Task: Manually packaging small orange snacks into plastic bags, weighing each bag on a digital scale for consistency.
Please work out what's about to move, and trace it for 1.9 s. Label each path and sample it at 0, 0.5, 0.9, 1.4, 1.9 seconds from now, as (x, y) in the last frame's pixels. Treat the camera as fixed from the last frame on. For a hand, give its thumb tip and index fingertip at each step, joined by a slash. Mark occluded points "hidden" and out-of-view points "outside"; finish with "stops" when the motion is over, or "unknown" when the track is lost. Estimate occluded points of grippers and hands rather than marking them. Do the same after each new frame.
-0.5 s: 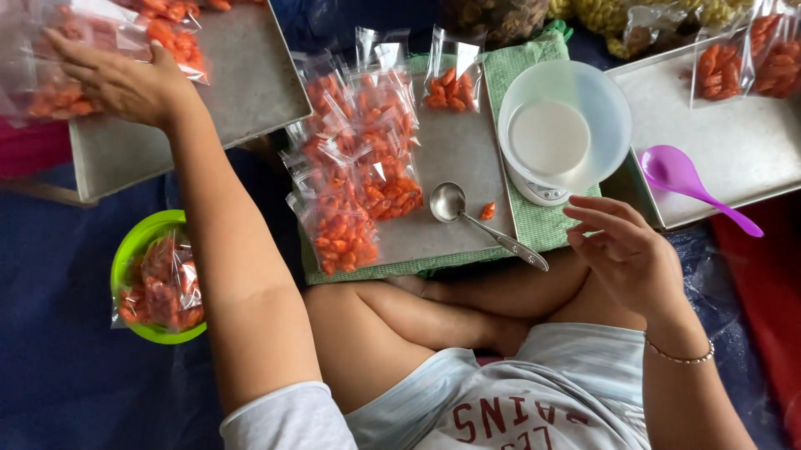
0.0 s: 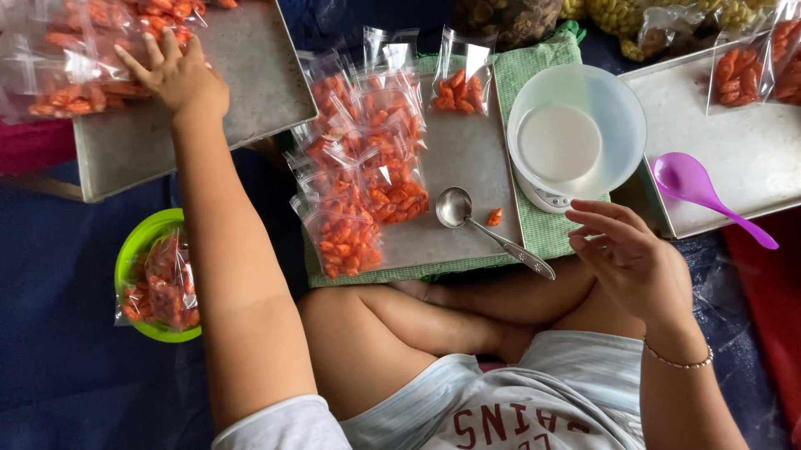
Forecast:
clear plastic bag of orange snacks: (737, 74) (737, 74) (737, 74) (748, 62) (772, 70)
left hand: (208, 63)/(194, 39) (271, 54)/(233, 2) (499, 299)/(500, 284) (535, 317)/(544, 306) (537, 321)/(540, 303)
right hand: (573, 246)/(570, 221) (613, 241)/(617, 208) (705, 132)/(718, 106) (687, 107)/(695, 75) (674, 118)/(734, 76)

